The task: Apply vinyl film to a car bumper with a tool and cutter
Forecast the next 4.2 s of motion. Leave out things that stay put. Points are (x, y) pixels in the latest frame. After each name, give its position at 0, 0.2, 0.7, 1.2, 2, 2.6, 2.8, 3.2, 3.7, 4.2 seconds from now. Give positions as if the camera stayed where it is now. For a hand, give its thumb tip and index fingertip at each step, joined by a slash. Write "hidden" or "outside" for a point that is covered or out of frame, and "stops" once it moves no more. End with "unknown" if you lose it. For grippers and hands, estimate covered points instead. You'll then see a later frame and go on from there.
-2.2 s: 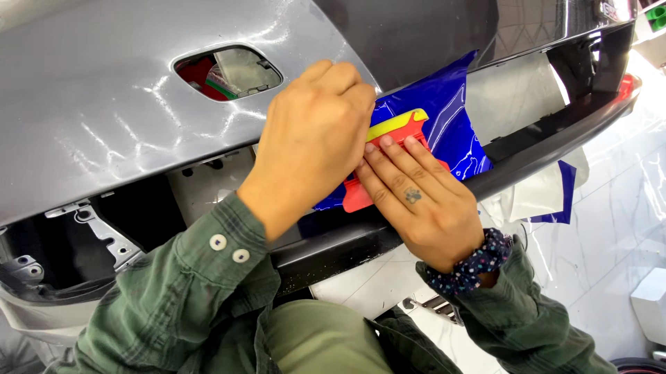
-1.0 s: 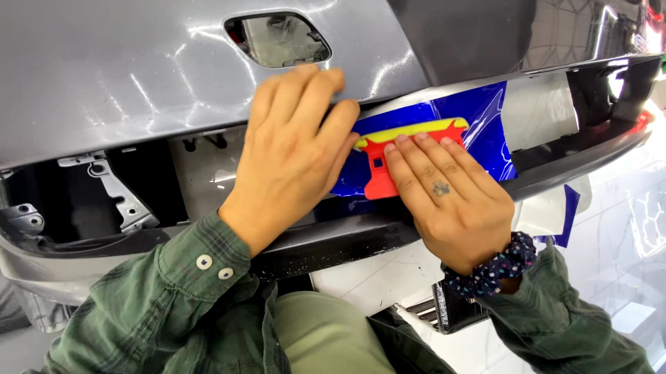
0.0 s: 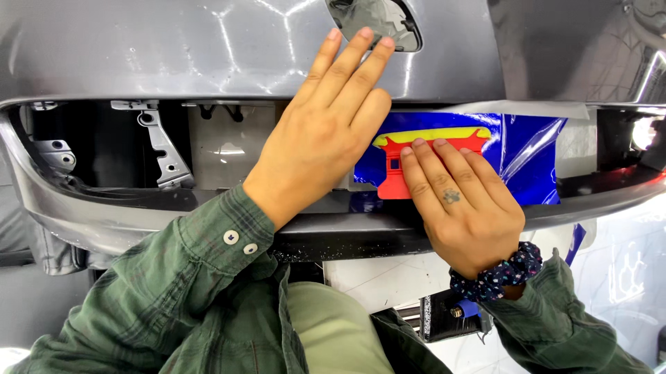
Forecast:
red squeegee with yellow edge: (432, 161) (427, 146) (439, 169) (425, 141) outside (458, 160) (444, 155) (439, 145) (433, 141) (381, 145)
left hand: (375, 95)/(367, 116) (368, 91)/(371, 105) (366, 91)/(380, 93) (353, 98)/(385, 84) (397, 93)/(410, 74) (365, 138)/(360, 119) (377, 126)/(371, 122) (371, 125)/(365, 125) (362, 119)/(353, 120) (356, 129)/(362, 122)
right hand: (423, 179)/(402, 154) (423, 164)/(398, 132) (437, 180)/(410, 151) (429, 148)/(402, 123) outside (456, 159)/(426, 153) (442, 154)/(415, 146) (444, 147)/(407, 136) (442, 143)/(403, 133) (403, 142)/(364, 131)

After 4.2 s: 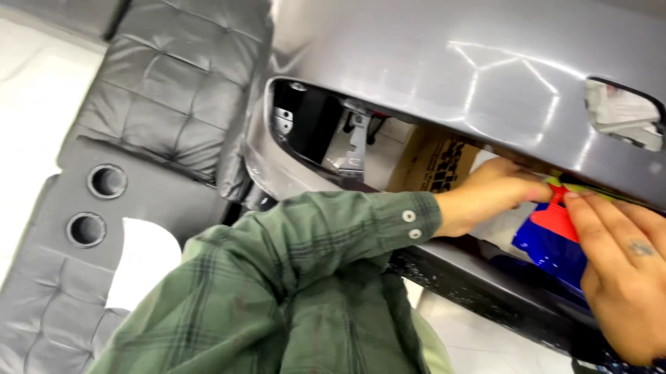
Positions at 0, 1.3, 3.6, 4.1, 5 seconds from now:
red squeegee with yellow edge: (583, 216) outside outside (479, 322) (471, 324)
left hand: (548, 191)/(550, 188) (540, 218)/(515, 202) (546, 201)/(566, 201) (572, 227)/(618, 233) (663, 242)/outside
right hand: (612, 223)/(569, 196) outside outside (493, 354)/(499, 323) outside

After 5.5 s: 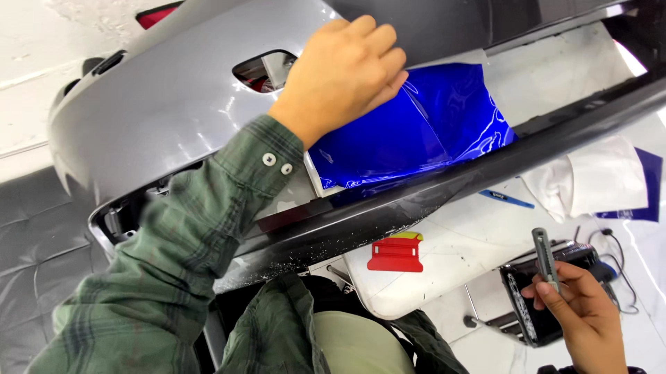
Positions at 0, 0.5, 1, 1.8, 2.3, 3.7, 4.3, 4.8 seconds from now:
gray utility knife: (545, 262) (569, 215) (604, 112) (553, 38) (382, 94) (326, 131) (343, 125) (360, 117)
left hand: (408, 68)/(378, 73) (371, 95)/(389, 44) (390, 87)/(385, 56) (363, 129)/(381, 92) (251, 150)/(250, 152) (292, 139)/(300, 138) (290, 138)/(299, 137) (290, 138)/(298, 142)
right hand: (542, 289)/(546, 272) (571, 249)/(556, 209) (607, 143)/(581, 115) (572, 56)/(542, 51) (413, 92)/(386, 62) (350, 119)/(331, 116) (369, 114)/(348, 110) (389, 104)/(369, 101)

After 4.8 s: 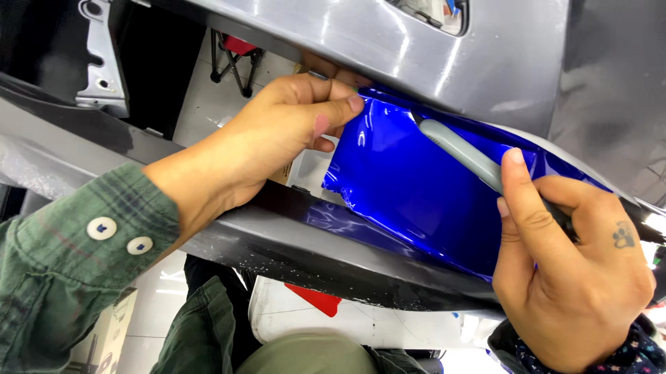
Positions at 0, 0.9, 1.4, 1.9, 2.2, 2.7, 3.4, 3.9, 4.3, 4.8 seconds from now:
gray utility knife: (485, 168) (572, 202) (605, 210) (619, 221) (626, 230) (567, 223) (603, 250) outside outside outside
blue vinyl offcut strip: hidden hidden hidden hidden (662, 175) outside (651, 215) outside outside outside
left hand: (360, 102)/(363, 117) (365, 106)/(370, 120) (374, 125)/(323, 164) (557, 104)/(544, 143) (592, 114)/(571, 142) (602, 140)/(580, 151) (594, 191)/(642, 139) outside outside outside/(658, 19)
right hand: (522, 180)/(513, 158) (610, 229)/(613, 190) (651, 247)/(650, 197) (657, 251)/(664, 208) (638, 246)/(654, 214) (573, 232)/(602, 227) (601, 254)/(630, 262) outside outside (659, 271)/(641, 275)

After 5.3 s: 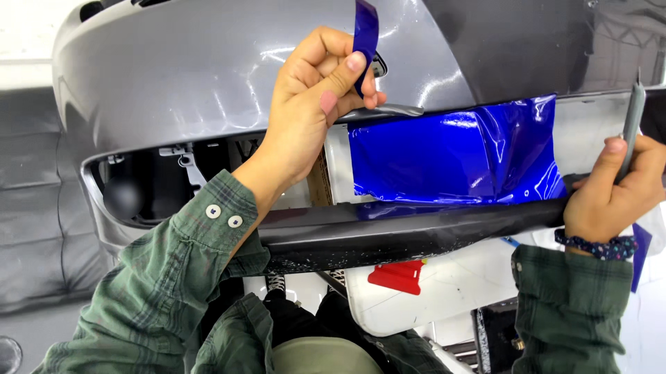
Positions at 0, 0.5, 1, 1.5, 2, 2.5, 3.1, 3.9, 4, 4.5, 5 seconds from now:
gray utility knife: (631, 129) (500, 146) (494, 130) (491, 134) (500, 131) (505, 132) (509, 130) (514, 133) stops
blue vinyl offcut strip: (364, 44) (330, 69) (313, 171) (233, 183) (220, 168) hidden hidden hidden hidden hidden hidden
left hand: (360, 60)/(356, 68) (326, 84)/(322, 90) (291, 151)/(294, 155) (240, 193)/(226, 182) (298, 155)/(358, 128) (344, 165)/(322, 176) (374, 160)/(378, 148) (393, 166)/(396, 153) (391, 174)/(391, 162) (390, 183)/(392, 164) (388, 186)/(384, 187)
right hand: (623, 138)/(615, 145) (506, 160)/(510, 150) (492, 146)/(490, 147) (486, 150)/(491, 147) (495, 152)/(497, 152) (498, 153)/(495, 154) (500, 150)/(497, 156) (501, 152)/(500, 157) stops

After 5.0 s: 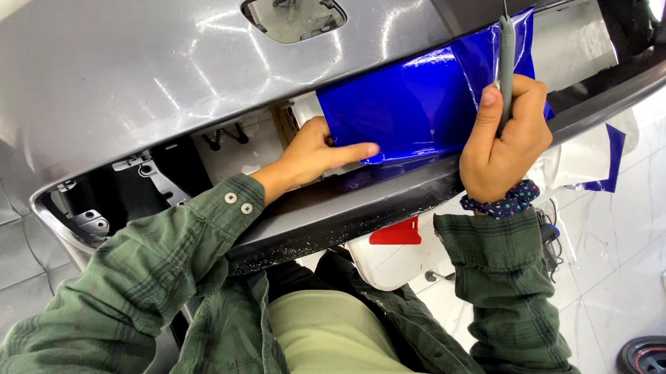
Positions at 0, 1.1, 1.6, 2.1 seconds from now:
gray utility knife: (506, 64) (616, 99) (632, 202) (619, 168)
blue vinyl offcut strip: hidden (319, 211) (602, 200) (577, 154)
left hand: (377, 151)/(372, 153) (331, 192)/(340, 172) (593, 230)/(634, 208) (607, 235)/(596, 170)
right hand: (498, 90)/(491, 95) (570, 143)/(539, 136) (576, 218)/(607, 216) (568, 160)/(588, 170)

